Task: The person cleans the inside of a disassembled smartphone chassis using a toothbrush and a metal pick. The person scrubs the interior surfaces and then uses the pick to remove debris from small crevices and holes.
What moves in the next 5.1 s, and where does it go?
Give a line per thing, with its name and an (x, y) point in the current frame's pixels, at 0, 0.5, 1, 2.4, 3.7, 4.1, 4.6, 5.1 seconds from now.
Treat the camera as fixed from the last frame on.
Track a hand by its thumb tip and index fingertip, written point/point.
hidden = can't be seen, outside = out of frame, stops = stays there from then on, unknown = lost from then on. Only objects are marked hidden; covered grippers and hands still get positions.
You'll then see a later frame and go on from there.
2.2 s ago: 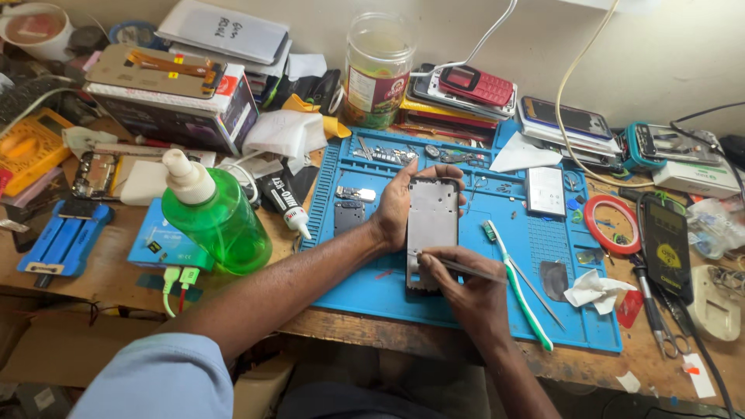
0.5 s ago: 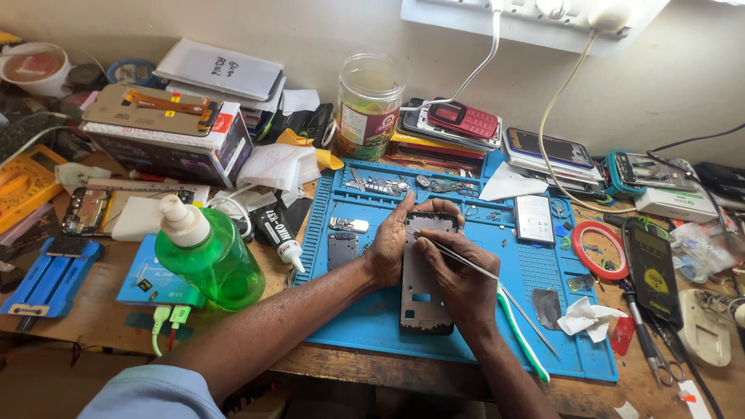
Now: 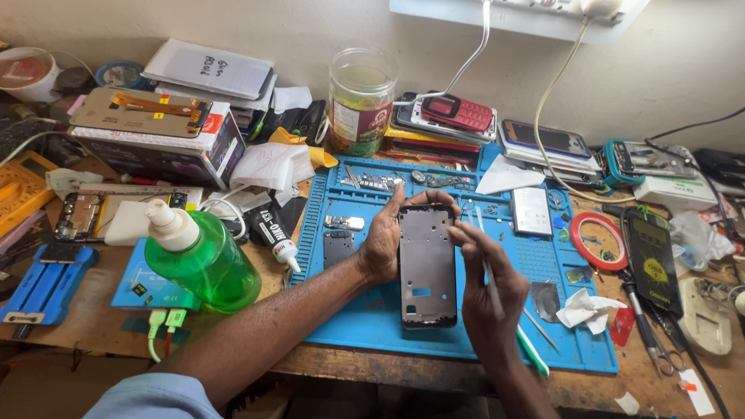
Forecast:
gray smartphone chassis: (427, 265) (439, 279) (435, 270) (432, 279) stops
metal tweezers-style pick: (489, 279) (505, 300) (499, 301) (469, 262) (476, 256) stops
left hand: (396, 180)/(447, 202) (398, 198)/(454, 189) (401, 204)/(457, 197) (415, 208)/(468, 218) (419, 211)/(469, 223) stops
right hand: (458, 250)/(467, 221) (469, 281)/(489, 261) (467, 281)/(490, 260) (446, 250)/(442, 232) (449, 244)/(447, 228) stops

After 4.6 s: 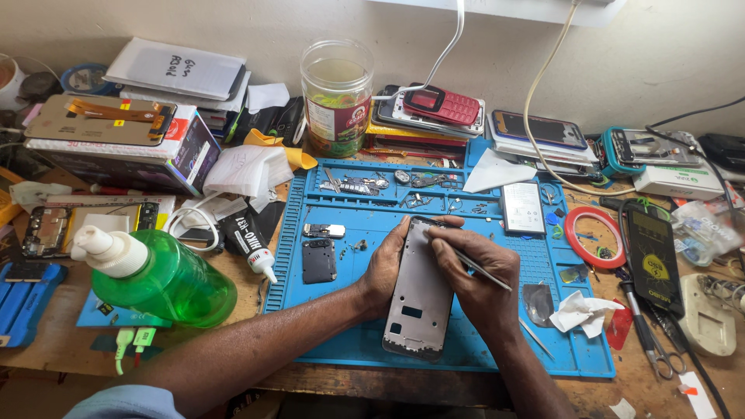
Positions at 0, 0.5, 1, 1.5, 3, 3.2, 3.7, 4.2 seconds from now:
metal tweezers-style pick: (467, 260) (464, 261) (464, 261) (462, 273) (464, 274) (459, 290) (445, 314) (444, 340)
right hand: (436, 249)/(431, 233) (435, 249)/(432, 230) (436, 250)/(433, 233) (432, 256)/(426, 242) (431, 271)/(424, 259) (429, 279)/(418, 267) (415, 305)/(404, 291) (409, 321)/(394, 309)

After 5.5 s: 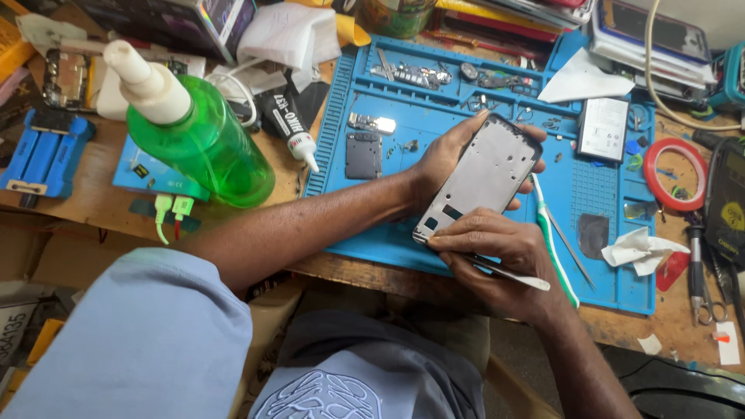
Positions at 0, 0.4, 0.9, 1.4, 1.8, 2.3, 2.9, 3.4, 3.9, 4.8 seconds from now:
metal tweezers-style pick: (484, 262) (492, 259) (473, 257) (470, 253) (470, 255) (476, 250) (470, 258) (473, 251) (494, 238) (544, 217)
left hand: (478, 112)/(537, 140) (493, 113)/(546, 148) (496, 115)/(543, 149) (495, 113)/(544, 147) (494, 113)/(542, 148) (496, 115)/(544, 150) (496, 111)/(544, 148) (495, 114)/(542, 150) (500, 111)/(548, 149) (493, 119)/(532, 151)
right hand: (448, 261)/(432, 245) (451, 250)/(438, 235) (441, 249)/(431, 233) (435, 249)/(428, 232) (438, 247)/(430, 232) (443, 240)/(436, 222) (437, 249)/(430, 231) (438, 243)/(432, 227) (462, 226)/(457, 206) (499, 189)/(502, 168)

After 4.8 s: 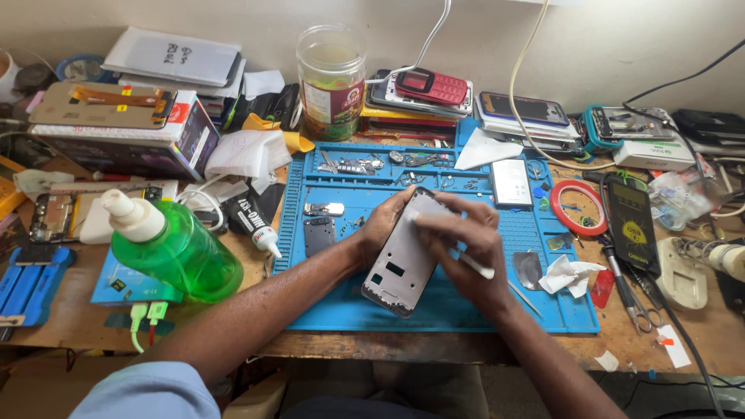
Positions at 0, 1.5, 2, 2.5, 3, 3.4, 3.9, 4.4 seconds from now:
gray smartphone chassis: (410, 253) (413, 255) (413, 253) (420, 250) (434, 240) (426, 224) (424, 223) (423, 229)
metal tweezers-style pick: (461, 255) (468, 228) (469, 227) (471, 228) (457, 228) (425, 238) (426, 239) (434, 232)
left hand: (413, 187)/(448, 206) (417, 188)/(451, 215) (415, 187)/(450, 215) (409, 188)/(449, 201) (399, 192)/(441, 172) (386, 182)/(426, 174) stops
right hand: (423, 240)/(419, 223) (440, 218)/(440, 198) (443, 215)/(444, 195) (445, 216)/(445, 196) (430, 215)/(432, 192) (405, 224)/(409, 202) stops

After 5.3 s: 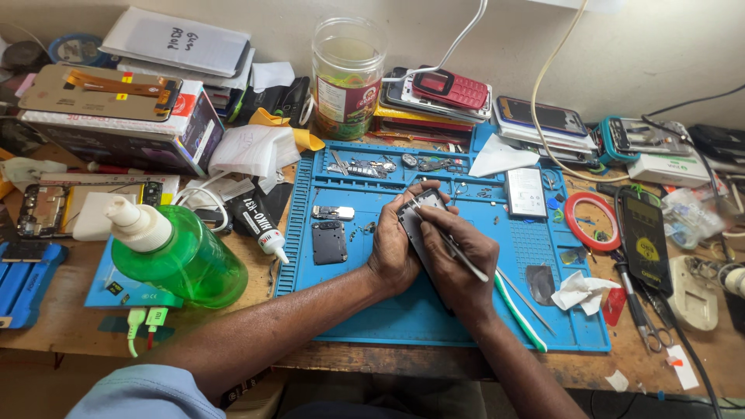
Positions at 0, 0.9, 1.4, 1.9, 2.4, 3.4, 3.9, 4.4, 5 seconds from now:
metal tweezers-style pick: (451, 243) (467, 229) (466, 231) (468, 233) (474, 232) (473, 232) (474, 233) (468, 238) (471, 225)
right hand: (421, 230)/(421, 210) (442, 220)/(444, 199) (440, 218)/(440, 201) (443, 217)/(444, 200) (450, 215)/(450, 200) (447, 217)/(446, 201) (451, 216)/(451, 201) (446, 219)/(444, 205) (442, 216)/(446, 201)

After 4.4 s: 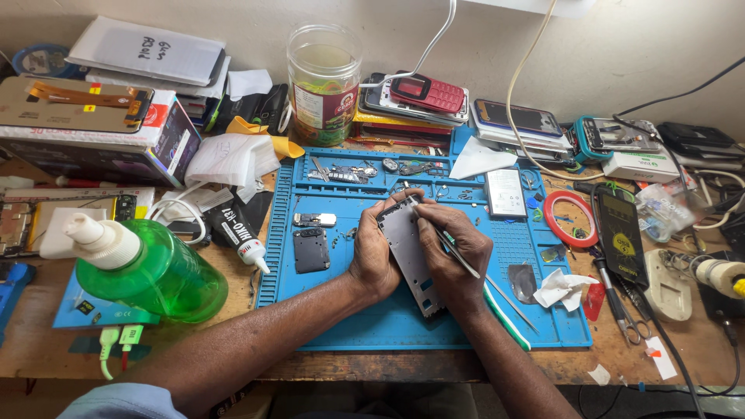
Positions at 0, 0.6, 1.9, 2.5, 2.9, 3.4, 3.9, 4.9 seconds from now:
metal tweezers-style pick: (445, 240) (449, 227) (445, 232) (497, 246) (529, 255) stops
green and white toothbrush: (489, 297) (489, 297) (489, 297) (489, 297) (489, 297) (502, 246) (412, 248) (480, 230)
left hand: (378, 201)/(419, 194) (369, 199)/(411, 196) (373, 199)/(415, 197) (375, 187)/(427, 191) (382, 190)/(435, 201) (375, 185)/(434, 196) (349, 186)/(430, 198) (354, 186)/(427, 199)
right hand: (424, 222)/(422, 208) (421, 219)/(424, 204) (415, 222)/(414, 210) (519, 231)/(524, 214) (562, 294)/(567, 282) (509, 274)/(510, 244) (451, 252)/(432, 227) (486, 262)/(471, 228)

